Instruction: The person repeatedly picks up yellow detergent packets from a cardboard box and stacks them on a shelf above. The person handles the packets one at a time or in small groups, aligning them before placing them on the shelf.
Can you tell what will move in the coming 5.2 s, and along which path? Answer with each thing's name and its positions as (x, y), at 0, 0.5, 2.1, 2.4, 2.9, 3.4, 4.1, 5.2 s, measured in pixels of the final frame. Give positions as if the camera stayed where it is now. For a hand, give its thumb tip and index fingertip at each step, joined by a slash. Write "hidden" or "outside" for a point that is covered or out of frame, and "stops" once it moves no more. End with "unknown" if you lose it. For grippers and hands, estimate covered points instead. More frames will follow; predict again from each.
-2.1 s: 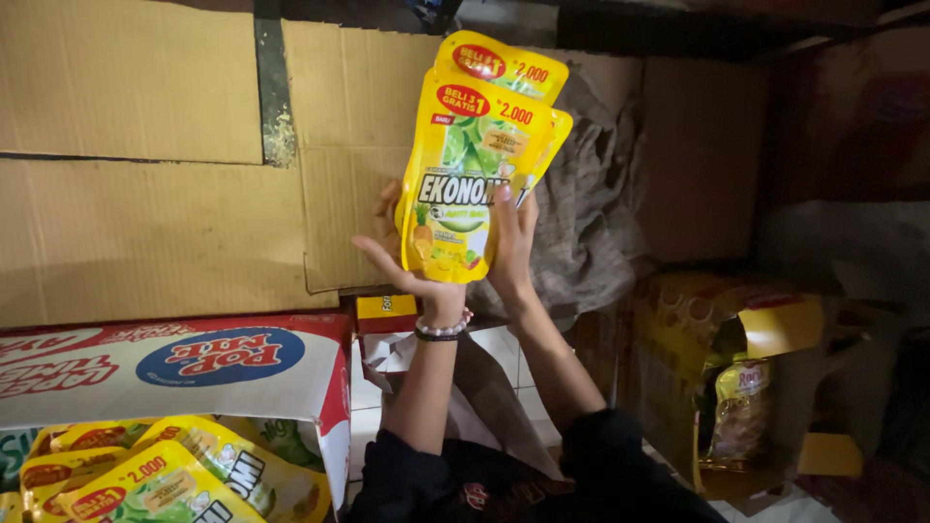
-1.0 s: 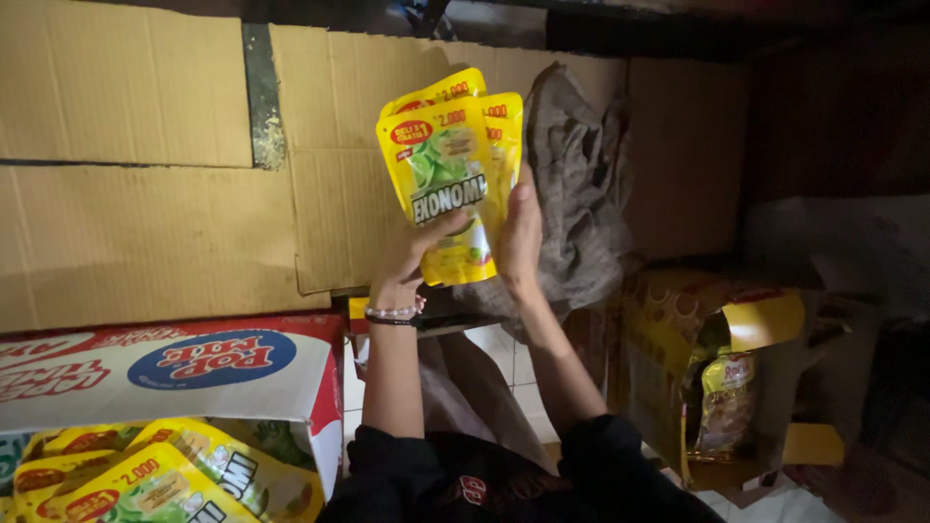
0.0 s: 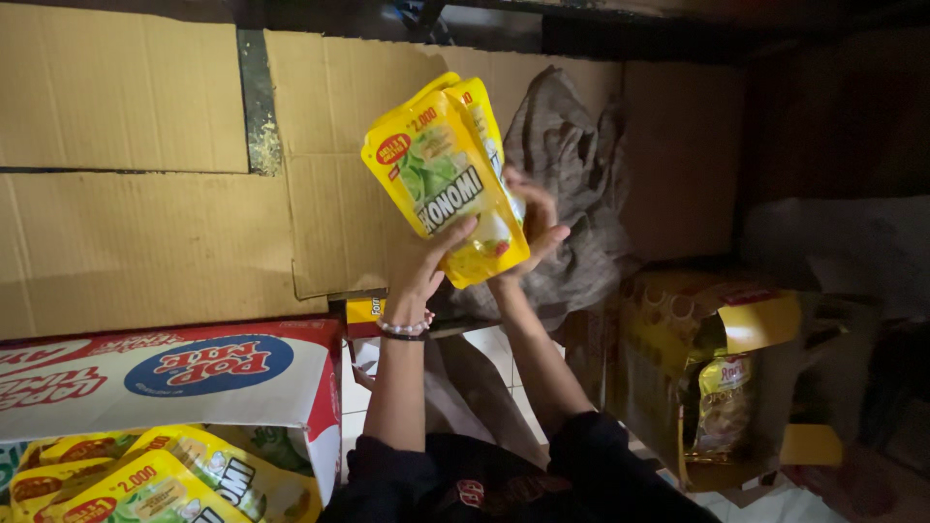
stack of yellow Ekonomi detergent packets: (448, 179) (451, 183) outside outside outside outside outside outside
left hand: (469, 225)/(465, 200) (479, 226)/(471, 202) outside outside outside outside (608, 16)/outside outside
right hand: (569, 237)/(509, 193) (553, 222)/(504, 175) unknown

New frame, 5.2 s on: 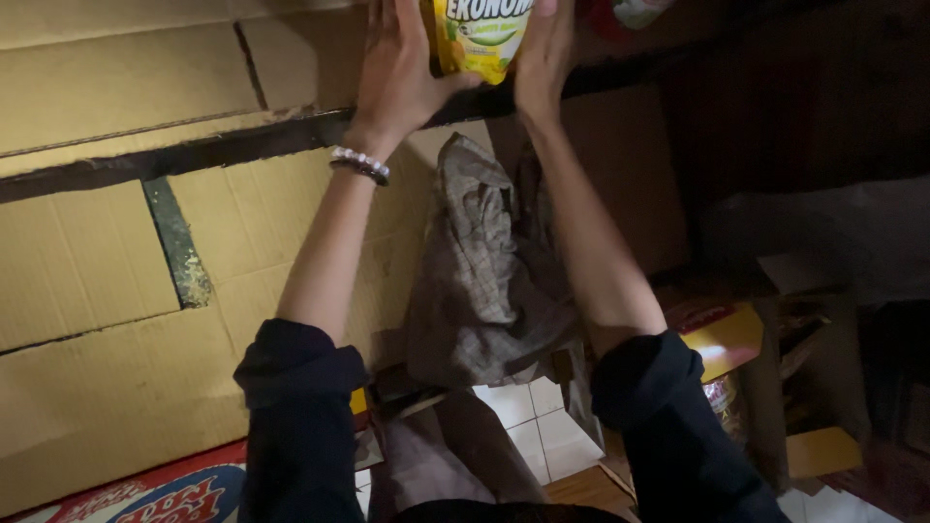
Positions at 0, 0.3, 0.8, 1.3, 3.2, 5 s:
stack of yellow Ekonomi detergent packets: (482, 26) (478, 26) (478, 31) (486, 35) (475, 67) hidden
left hand: (476, 83)/outside (473, 69)/outside (483, 88)/outside (475, 49)/outside (374, 68)/(368, 36) unknown
right hand: (548, 10)/outside (540, 13)/outside (538, 27)/outside (556, 27)/outside (417, 169)/(455, 96) (355, 263)/(370, 205)

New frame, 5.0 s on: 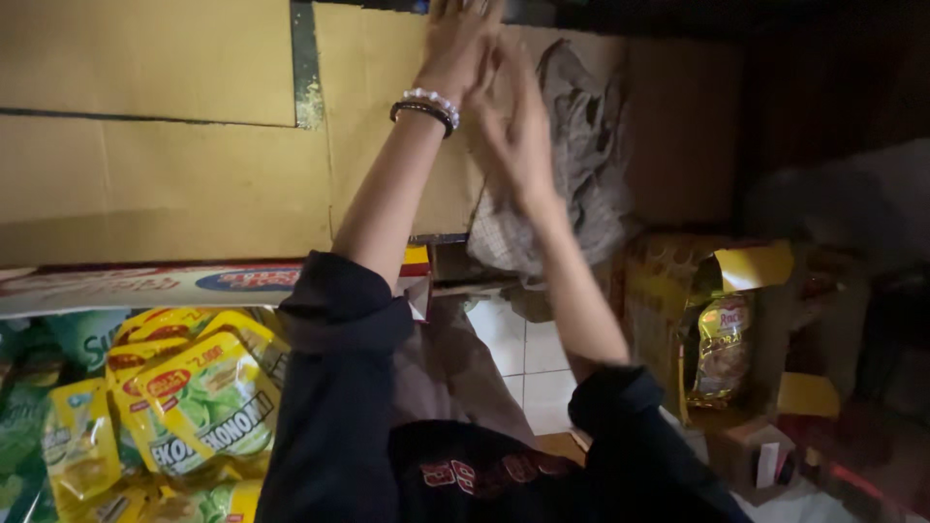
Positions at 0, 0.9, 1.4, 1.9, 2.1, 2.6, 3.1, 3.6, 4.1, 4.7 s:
stack of yellow Ekonomi detergent packets: (199, 410) (199, 410) (199, 410) (207, 426) (211, 423) (211, 422) (222, 453) (244, 448) (369, 319) (420, 283)
right hand: (473, 100)/(503, 50) outside (282, 492)/(228, 431) (247, 431)/(221, 401) (248, 431)/(222, 403) (255, 430)/(226, 404) (266, 437)/(253, 362) (328, 454)/(242, 344) (402, 373)/(358, 337) (436, 312)/(420, 289)

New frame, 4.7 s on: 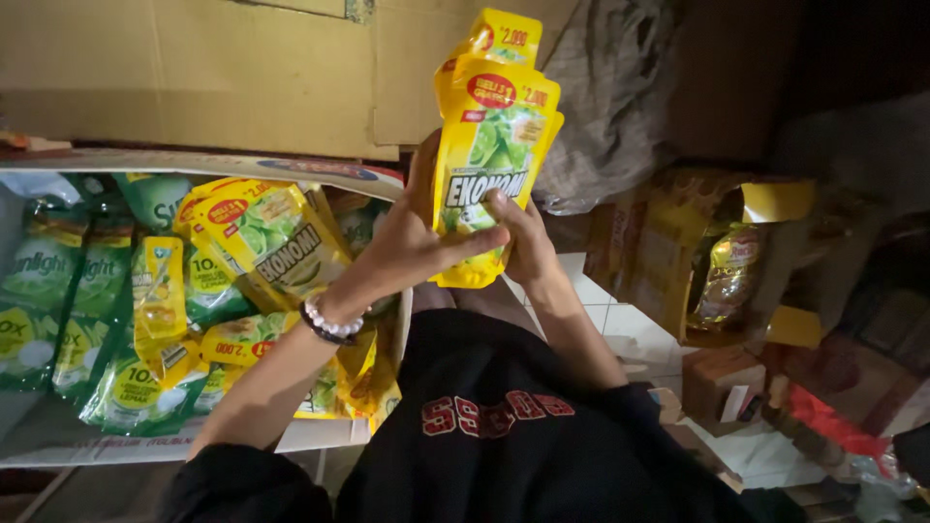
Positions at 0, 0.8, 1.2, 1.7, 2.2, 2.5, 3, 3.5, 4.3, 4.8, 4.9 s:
stack of yellow Ekonomi detergent packets: (490, 160) (529, 45) (521, 47) (530, 35) outside (496, 51) (497, 39) (511, 0) (521, 17) outside outside
grey checked cloth: (603, 102) (603, 102) (603, 102) (611, 88) (592, 62) (591, 36) (586, 18) (594, 54) (605, 23) (591, 41) (592, 42)
left hand: (501, 243)/(461, 124) (521, 51)/(503, 46) (512, 80)/(459, 37) (512, 138)/(531, 78) (500, 139)/(506, 97) (499, 131)/(513, 92) (503, 134)/(518, 80) (500, 129)/(509, 95) (507, 115)/(504, 56) (479, 117)/(487, 77) (476, 109)/(490, 76)
right hand: (497, 196)/(478, 175) (553, 59)/(543, 52) (560, 76)/(572, 53) (584, 143)/(586, 137) (527, 88)/(539, 54) (514, 18)/outside (506, 4)/outside (536, 84)/(531, 65) outside (509, 66)/(500, 42) (508, 72)/(507, 59)

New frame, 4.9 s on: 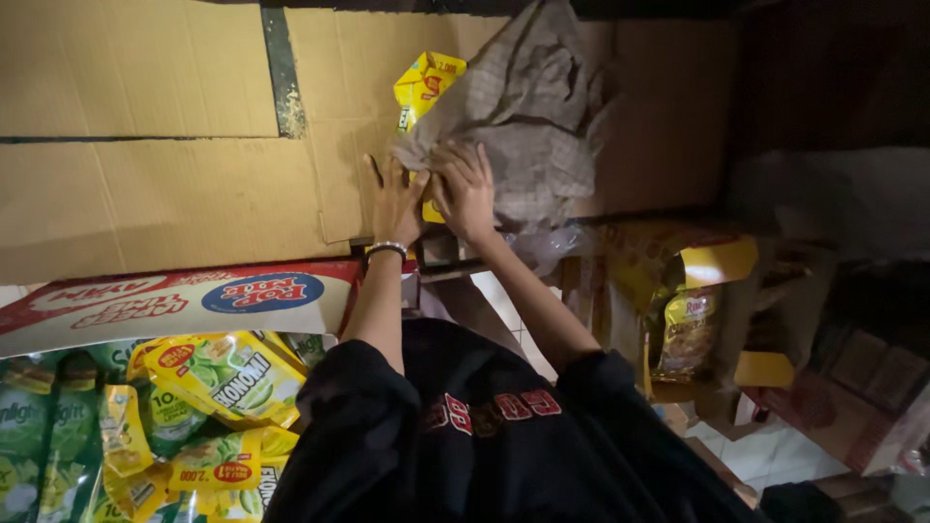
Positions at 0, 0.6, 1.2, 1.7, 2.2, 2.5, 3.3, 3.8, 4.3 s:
stack of yellow Ekonomi detergent packets: (424, 96) (431, 118) (433, 141) (412, 77) (403, 131) (409, 78) (404, 116) (414, 130) (430, 128)
grey checked cloth: (520, 119) (531, 126) (539, 105) (517, 107) (520, 103) (509, 113) (516, 113) (520, 106) (528, 109)
left hand: (421, 198)/(428, 168) (438, 210)/(436, 159) (419, 190)/(431, 150) (423, 202)/(408, 146) (442, 192)/(388, 135) (413, 180)/(395, 142) (402, 170)/(417, 148) (404, 176)/(421, 147) (434, 191)/(423, 149)
right hand: (437, 175)/(434, 163) (459, 167)/(454, 144) (452, 125)/(447, 102) (418, 151)/(396, 129) (390, 125)/(389, 92) (405, 176)/(398, 156) (440, 180)/(440, 146) (446, 136)/(444, 96) (490, 185)/(480, 172)

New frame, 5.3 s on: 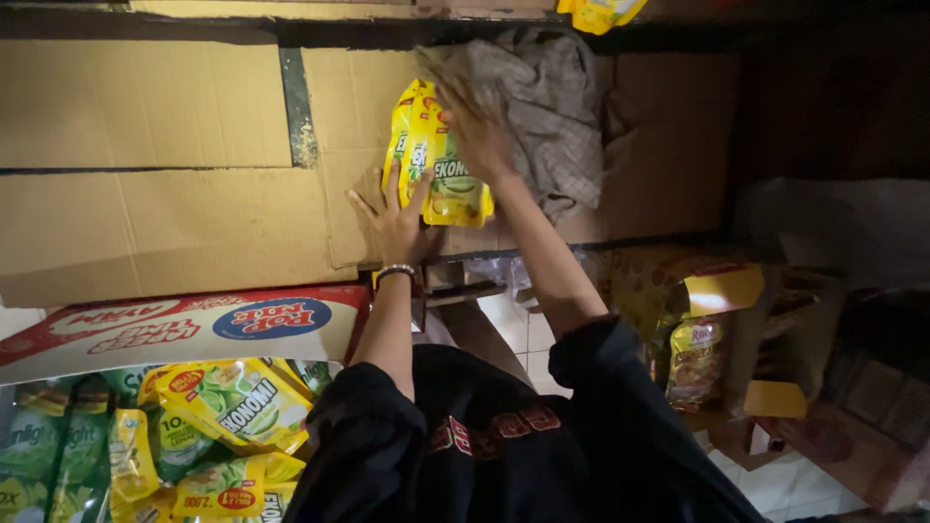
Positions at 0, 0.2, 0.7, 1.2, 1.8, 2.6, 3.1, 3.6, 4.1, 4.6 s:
stack of yellow Ekonomi detergent packets: (436, 157) (439, 154) (447, 152) (456, 156) (469, 166) (425, 147) (430, 135) (407, 143) (391, 106) (388, 147)
grey checked cloth: (535, 116) (548, 125) (559, 138) (562, 137) (562, 137) (562, 137) (562, 137) (555, 131) (509, 128) (491, 106)
left hand: (435, 209)/(431, 169) (439, 213)/(431, 170) (441, 219)/(431, 170) (423, 139)/(409, 123) (465, 109)/(463, 110) (392, 170)/(383, 172) (419, 174)/(400, 171) (388, 186)/(359, 172) (398, 191)/(371, 159) (393, 185)/(370, 158)
right hand: (448, 116)/(443, 84) (482, 133)/(480, 104) (508, 177)/(518, 151) (507, 181)/(516, 155) (508, 178)/(520, 153) (507, 177)/(518, 154) (511, 174)/(527, 155) (529, 177)/(527, 166) (424, 178)/(401, 160) (385, 150)/(364, 122)

